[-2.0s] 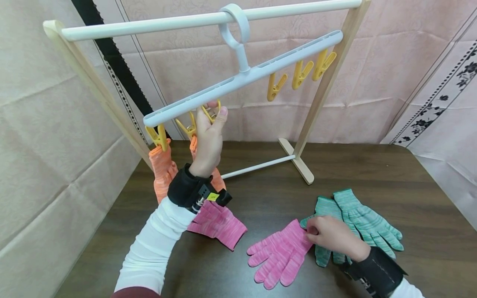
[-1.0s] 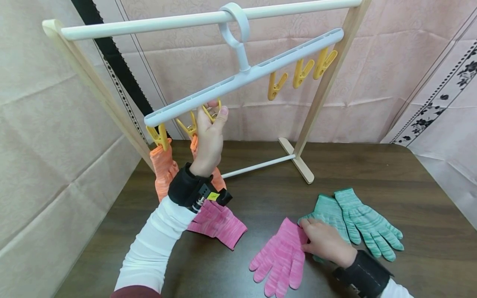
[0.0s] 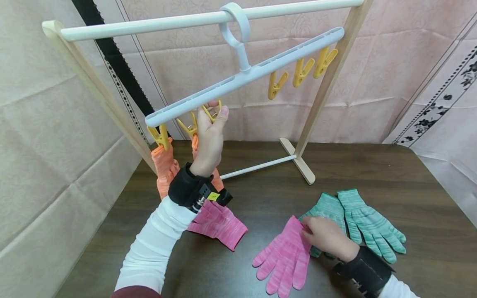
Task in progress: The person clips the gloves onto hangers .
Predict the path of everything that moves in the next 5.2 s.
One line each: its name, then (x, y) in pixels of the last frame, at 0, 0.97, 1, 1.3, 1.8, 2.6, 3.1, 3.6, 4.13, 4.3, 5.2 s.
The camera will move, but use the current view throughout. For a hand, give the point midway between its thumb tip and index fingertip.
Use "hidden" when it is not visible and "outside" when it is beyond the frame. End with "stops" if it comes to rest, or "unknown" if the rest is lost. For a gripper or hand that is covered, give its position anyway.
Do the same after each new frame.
pink knit glove: (287, 253) (289, 251) (289, 251) (290, 252) (291, 253) (293, 255) (292, 255) (292, 256) (292, 256) (292, 256) (293, 237)
light blue hanger with yellow clips: (245, 77) (249, 77) (249, 77) (248, 77) (250, 77) (251, 79) (253, 79) (259, 83) stops
left hand: (220, 103) (224, 101) (224, 101) (223, 103) (226, 103) (225, 107) (231, 105) (237, 110) (239, 113) (239, 114) (243, 108)
right hand: (303, 234) (301, 225) (301, 225) (301, 226) (301, 227) (302, 229) (303, 229) (302, 229) (302, 229) (302, 229) (295, 208)

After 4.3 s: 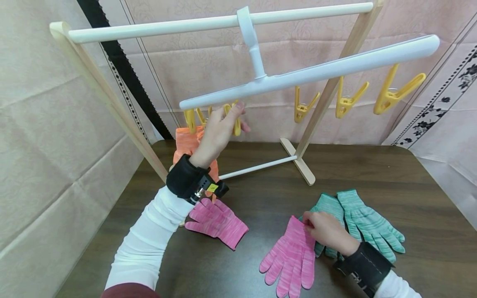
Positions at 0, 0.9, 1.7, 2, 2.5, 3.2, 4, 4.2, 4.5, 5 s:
pink knit glove: (293, 255) (294, 236) (285, 216) (283, 204) (281, 201) (277, 198) (264, 189) (262, 187) (261, 181) (259, 180)
right hand: (303, 228) (296, 207) (287, 191) (286, 185) (283, 180) (280, 176) (269, 166) (267, 163) (266, 159) (265, 156)

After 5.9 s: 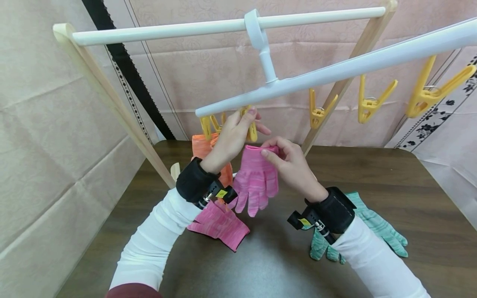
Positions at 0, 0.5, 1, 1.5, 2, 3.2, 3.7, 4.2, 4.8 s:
pink knit glove: (257, 177) (253, 173) (254, 172) (253, 166) (254, 162) (246, 155) (244, 153) (241, 149) (240, 147)
light blue hanger with yellow clips: (272, 89) (273, 89) (273, 89) (273, 90) (270, 86) (257, 82) stops
left hand: (256, 114) (257, 114) (256, 114) (254, 118) (248, 120) (243, 130) (240, 132) (238, 141) (236, 152)
right hand: (260, 151) (259, 146) (258, 140) (257, 134) (258, 139) (259, 164) (257, 179) (249, 197) (245, 215)

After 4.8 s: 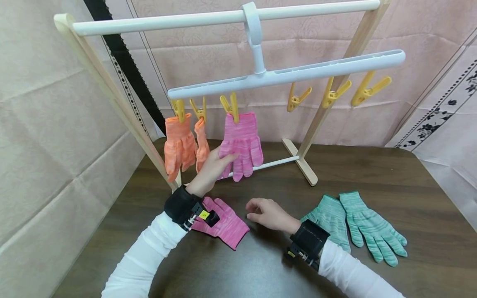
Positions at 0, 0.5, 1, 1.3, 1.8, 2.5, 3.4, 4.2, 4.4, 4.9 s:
pink knit glove: (221, 223) (221, 223) (221, 224) (222, 225) (230, 218) (240, 213) (244, 210) (254, 208) (255, 208) (258, 206)
left hand: (237, 151) (236, 154) (236, 155) (238, 158) (238, 162) (237, 169) (239, 184) (244, 191) (246, 192) (250, 194)
right hand: (245, 214) (239, 226) (239, 235) (240, 237) (249, 234) (257, 232) (262, 225) (266, 222) (267, 221) (269, 215)

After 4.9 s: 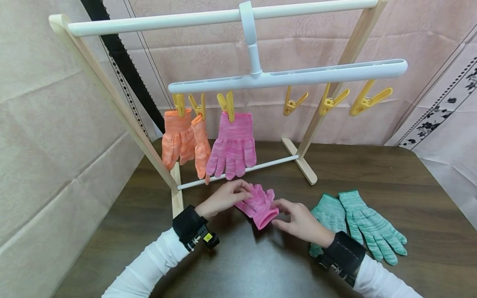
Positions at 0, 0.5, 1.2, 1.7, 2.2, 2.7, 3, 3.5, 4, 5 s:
pink knit glove: (258, 205) (263, 201) (267, 201) (272, 200) (274, 200) (275, 200) (276, 200) (278, 201) stops
left hand: (250, 193) (252, 193) (259, 188) (264, 177) (270, 166) (274, 156) (276, 150) (276, 137) (278, 123) (289, 108)
right hand: (269, 214) (275, 208) (279, 203) (282, 199) (285, 196) stops

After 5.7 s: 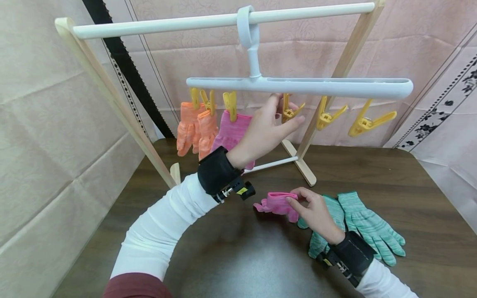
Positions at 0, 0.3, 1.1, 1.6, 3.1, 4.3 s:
pink knit glove: (279, 204) (278, 205) (279, 205) (278, 205) (281, 181) (284, 172)
light blue hanger with yellow clips: (256, 84) (254, 85) (252, 86) (246, 86) stops
left hand: (297, 109) (297, 113) (300, 114) (289, 119) (287, 121) (284, 120)
right hand: (285, 198) (285, 199) (286, 198) (284, 198) (287, 167) (293, 155)

